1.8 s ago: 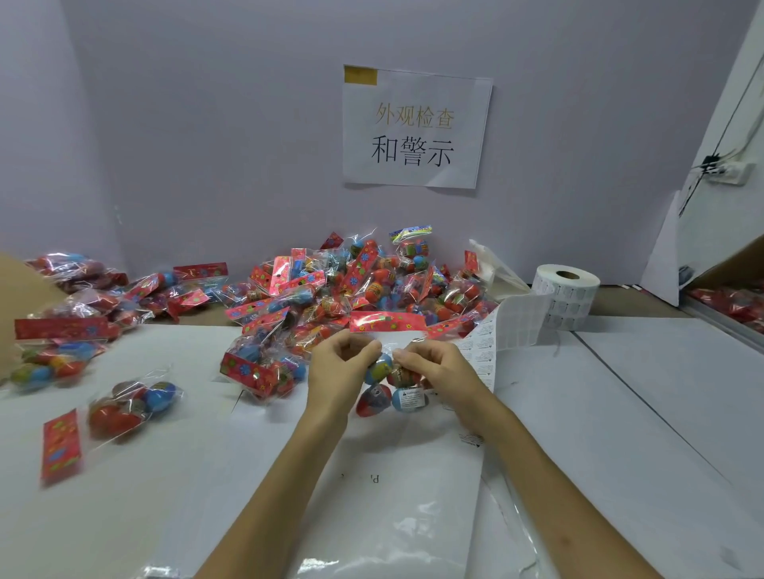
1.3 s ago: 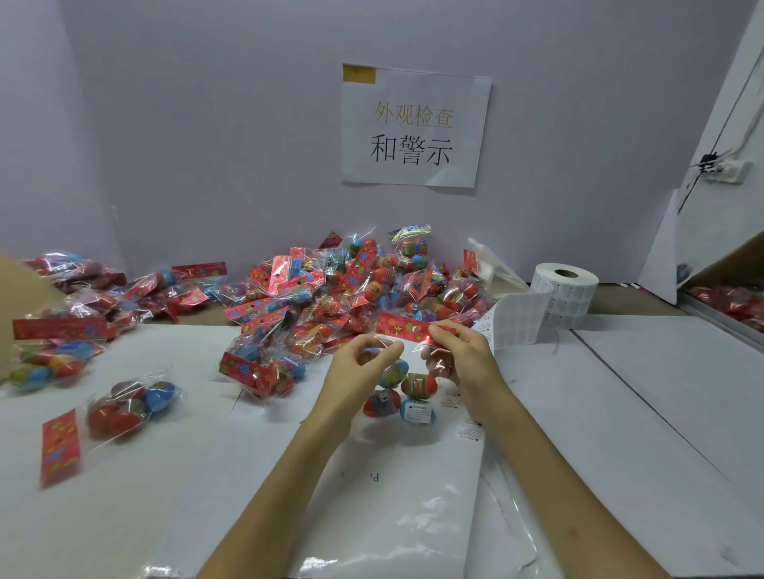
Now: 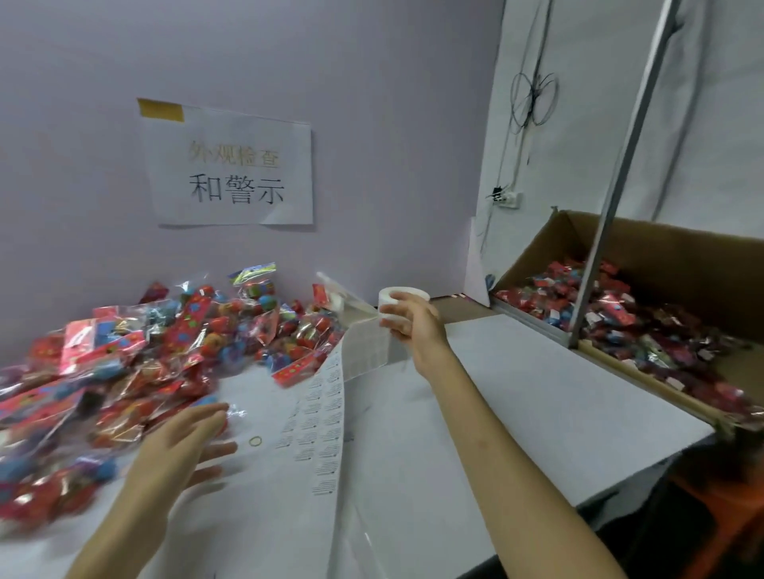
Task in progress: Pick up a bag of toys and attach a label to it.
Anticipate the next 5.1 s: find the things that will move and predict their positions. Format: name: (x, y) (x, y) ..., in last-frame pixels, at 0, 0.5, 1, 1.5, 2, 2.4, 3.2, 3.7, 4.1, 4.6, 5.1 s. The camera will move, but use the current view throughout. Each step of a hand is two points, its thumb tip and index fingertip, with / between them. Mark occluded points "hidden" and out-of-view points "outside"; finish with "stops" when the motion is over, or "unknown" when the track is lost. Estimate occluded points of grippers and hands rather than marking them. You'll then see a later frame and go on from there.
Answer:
clear bag of toy eggs with red header: (298, 359) (298, 359) (257, 370) (195, 375) (190, 417) (159, 428) (177, 428) (137, 435) (146, 423) (73, 465) (73, 465)
white strip of label backing paper: (320, 412) (320, 412) (320, 412) (320, 412) (320, 412) (320, 412) (320, 412) (303, 437) (300, 419) (277, 408) (261, 418)
left hand: (234, 406)/(240, 399) (228, 415)/(236, 409) (232, 417)/(235, 413) (165, 386)/(236, 410) (214, 387)/(235, 394) (210, 404)/(215, 408) (243, 412)/(235, 410) (216, 414)/(190, 408) (202, 422)/(163, 375) (254, 417)/(221, 385) (238, 448)/(223, 390)
right hand: (401, 306)/(393, 295) (257, 373)/(277, 351) (279, 368)/(289, 364) (283, 368)/(259, 366) (248, 370)/(263, 357) (221, 386)/(214, 402) (236, 390)/(237, 400) (336, 362)/(356, 322) (314, 379)/(316, 379) (300, 358)/(289, 360) (283, 370)/(300, 359)

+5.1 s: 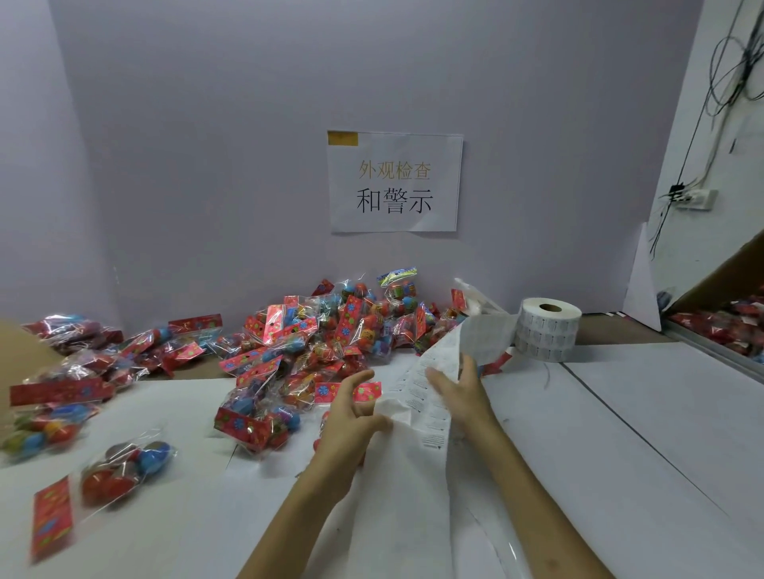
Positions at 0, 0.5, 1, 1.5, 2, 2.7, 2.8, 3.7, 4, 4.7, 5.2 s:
white strip of label backing paper: (420, 406) (406, 428) (405, 440) (409, 439) (407, 438) (432, 431) (432, 441) stops
small white label sticker: hidden hidden hidden (394, 406) (391, 402) (435, 366) (434, 361) (386, 370) (405, 378) (400, 404) (388, 395)
left hand: (390, 428)/(380, 375) (379, 427)/(373, 382) (383, 428)/(381, 388) (389, 429)/(384, 388) (389, 427)/(391, 393) (410, 408)/(416, 414) (423, 405)/(435, 430) (373, 367)/(396, 383) (395, 384)/(400, 361) (398, 405)/(398, 400) (365, 383)/(366, 367)
right hand: (427, 367)/(441, 359) (400, 392)/(401, 391) (381, 413)/(399, 404) (394, 405)/(397, 404) (395, 398)/(403, 397) (439, 356)/(440, 368) (440, 350)/(441, 367) (411, 376)/(407, 385) (401, 376)/(404, 382) (397, 402)/(400, 392) (386, 392)/(394, 396)

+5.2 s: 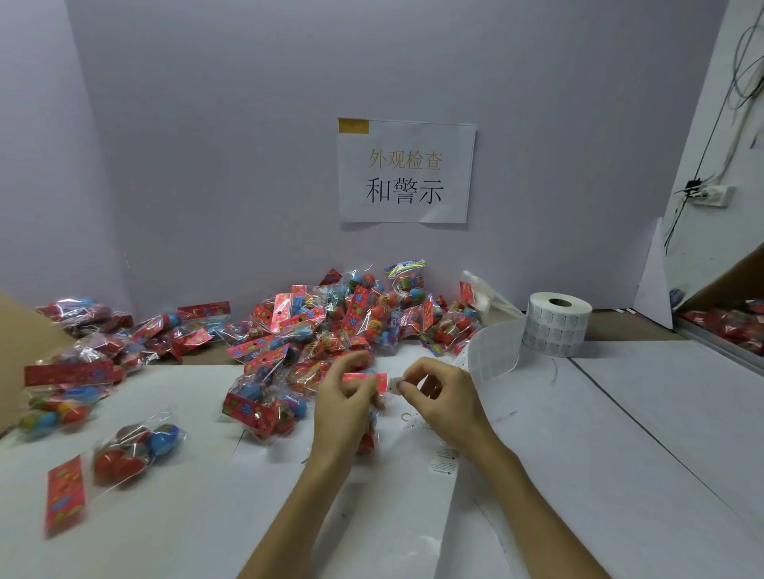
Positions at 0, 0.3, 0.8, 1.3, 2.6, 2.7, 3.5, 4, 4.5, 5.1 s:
clear bag of toy eggs with red header: (363, 411) (354, 415) (370, 389) (367, 363) (336, 360) (339, 360) (340, 358) (338, 360) (348, 358) (367, 357)
small white label sticker: (395, 384) (387, 375) (416, 331) (418, 330) (376, 369) (374, 368) (375, 370) (372, 368) (383, 370) (393, 380)
left hand: (373, 373)/(374, 356) (307, 376)/(307, 362) (335, 372)/(323, 363) (375, 381)/(371, 375) (358, 375)/(345, 365) (365, 379)/(351, 366) (369, 383)/(348, 364) (369, 380)/(344, 364) (373, 387)/(355, 367) (377, 396)/(378, 371)
right hand: (393, 382)/(401, 386) (387, 407)/(385, 376) (387, 390)/(416, 333) (406, 366)/(420, 334) (389, 379)/(379, 373) (390, 381)/(378, 374) (388, 386)/(380, 371) (382, 398)/(378, 360) (391, 396)/(390, 358) (390, 377)/(389, 373)

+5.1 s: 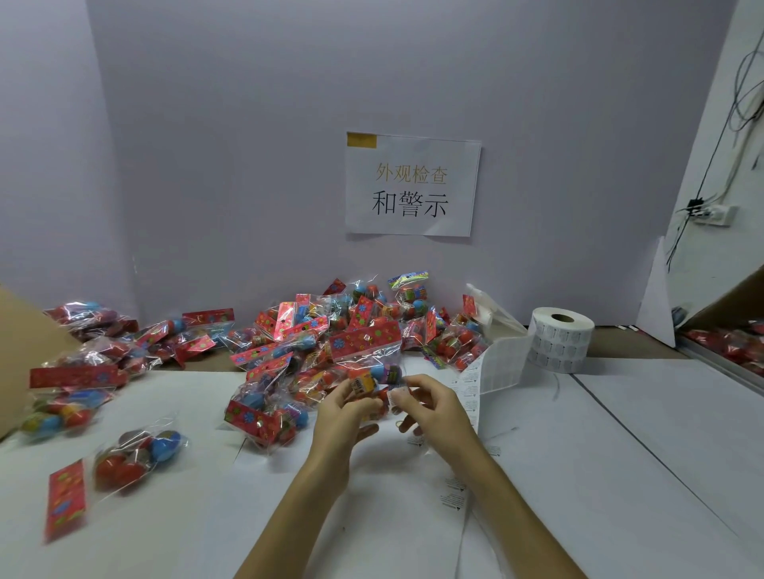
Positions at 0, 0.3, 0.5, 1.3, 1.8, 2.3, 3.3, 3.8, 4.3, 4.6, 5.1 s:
clear bag of toy eggs with red header: (370, 368) (369, 368) (369, 368) (368, 373) (362, 372) (369, 374) (365, 375) (366, 375) (392, 395) (397, 400) (395, 413)
small white label sticker: (395, 392) (398, 396) (396, 395) (390, 396) (387, 389) (396, 395) (392, 396) (387, 400) (403, 426) (410, 434) (404, 448)
left hand: (378, 408)/(380, 382) (377, 405)/(375, 381) (381, 399)/(375, 377) (388, 385)/(370, 374) (387, 385)/(367, 373) (391, 389)/(374, 374) (379, 381)/(370, 373) (378, 381)/(373, 379) (396, 404)/(389, 396) (392, 383)/(399, 397) (380, 390)/(393, 402)

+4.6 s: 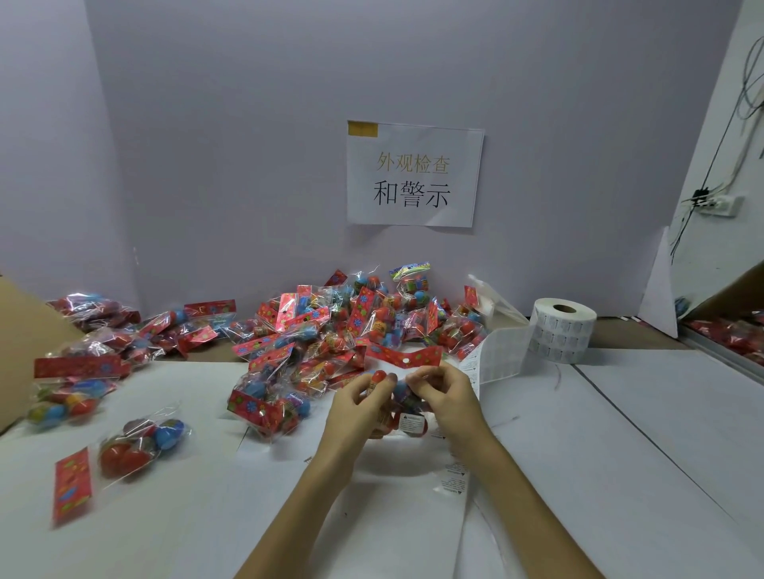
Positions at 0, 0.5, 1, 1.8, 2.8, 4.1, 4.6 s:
clear bag of toy eggs with red header: (399, 389) (397, 402) (408, 395) (401, 368) hidden hidden hidden
clear bag of toy eggs with red header: hidden hidden hidden hidden hidden (438, 308) (393, 394)
small white label sticker: (412, 423) (406, 437) (414, 428) hidden hidden hidden hidden
left hand: (394, 372)/(400, 386) (382, 379)/(395, 391) (397, 374)/(402, 391) (390, 378)/(371, 367) (368, 374)/(378, 379) (377, 379)/(380, 373) (383, 372)/(388, 381)
right hand: (407, 373)/(407, 374) (400, 381)/(397, 380) (406, 377)/(409, 373) (425, 375)/(422, 363) (625, 321)/(641, 312) (443, 302)/(435, 288) (432, 362)/(411, 351)

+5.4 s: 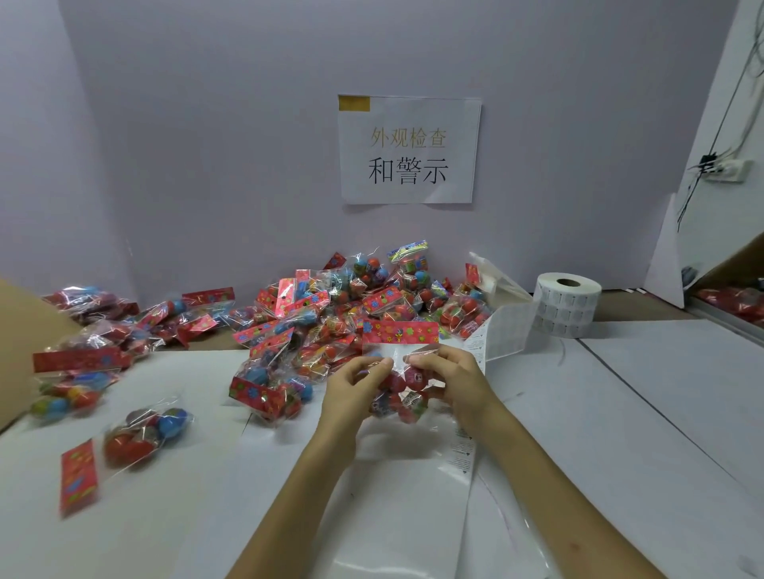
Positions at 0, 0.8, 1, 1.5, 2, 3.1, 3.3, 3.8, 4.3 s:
clear bag of toy eggs with red header: (401, 372) (405, 373) (407, 378) (397, 380) (391, 368) (371, 365) (372, 364) (370, 372) (370, 372)
white strip of label backing paper: (456, 432) (456, 432) (456, 432) (456, 432) (456, 432) (456, 432) (456, 432) (463, 403) (434, 388)
left hand: (390, 357)/(392, 360) (410, 398)/(399, 369) (406, 370)/(404, 372) (389, 377)/(388, 367) (379, 357)/(372, 344) (395, 375)/(374, 359) (397, 370)/(357, 349) (365, 375)/(334, 327) (403, 377)/(390, 357)
right hand: (407, 360)/(404, 363) (415, 352)/(416, 362) (418, 354)/(419, 362) (406, 357)/(403, 368) (401, 362)/(393, 364) (402, 366)/(402, 349) (403, 367)/(410, 346) (465, 357)/(495, 339) (436, 354)/(430, 343)

